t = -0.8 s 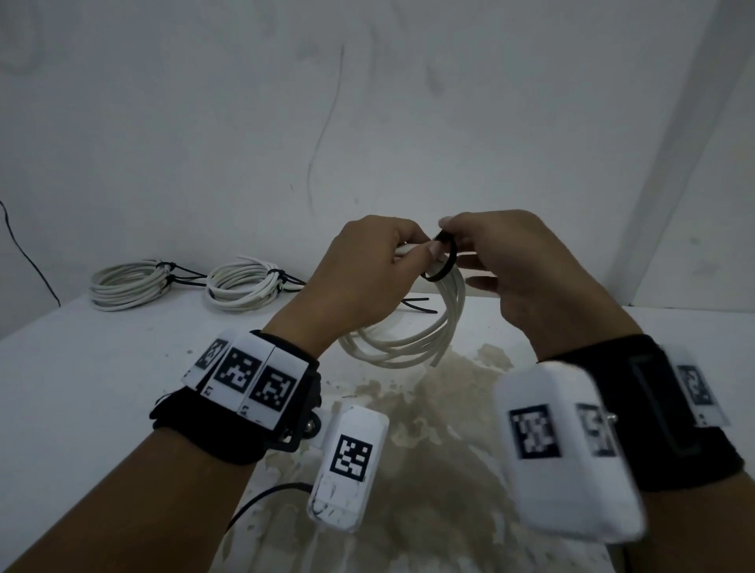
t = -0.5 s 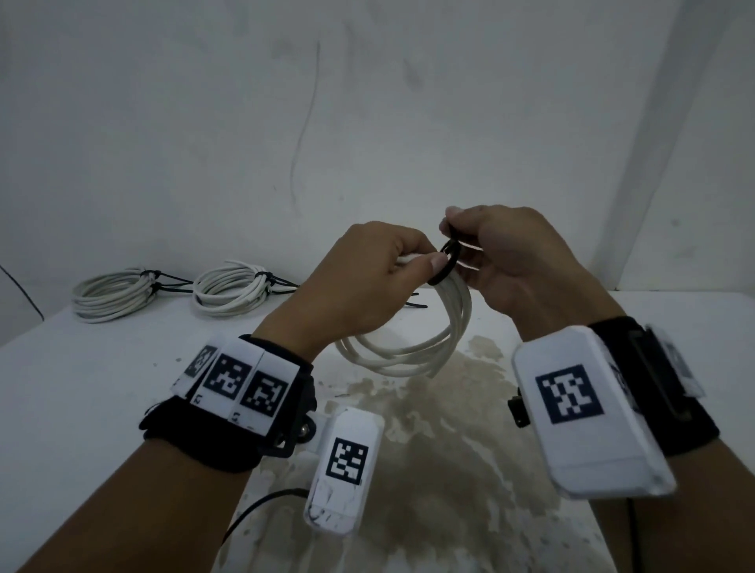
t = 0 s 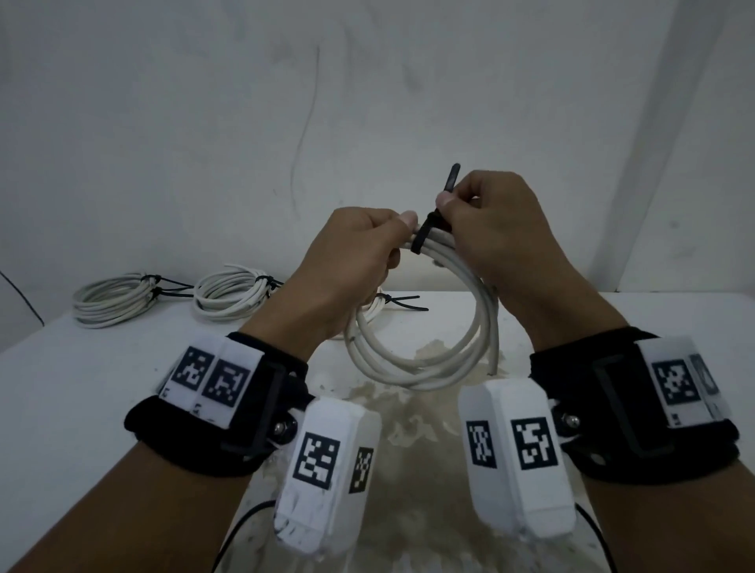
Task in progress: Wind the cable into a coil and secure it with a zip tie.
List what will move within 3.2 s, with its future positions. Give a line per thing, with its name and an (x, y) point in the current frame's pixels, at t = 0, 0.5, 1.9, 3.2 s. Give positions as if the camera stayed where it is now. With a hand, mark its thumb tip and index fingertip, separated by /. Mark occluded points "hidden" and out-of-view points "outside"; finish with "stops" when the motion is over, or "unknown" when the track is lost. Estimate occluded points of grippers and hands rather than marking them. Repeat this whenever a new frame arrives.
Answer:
coiled white cable: (421, 311) (428, 314) (415, 313) (332, 296)
left hand: (408, 214)/(408, 249) (420, 226)/(442, 244) (411, 228)/(417, 253) (270, 288)/(271, 300)
right hand: (441, 193)/(440, 219) (433, 188)/(434, 210) (423, 201)/(418, 230) (369, 262)/(361, 281)

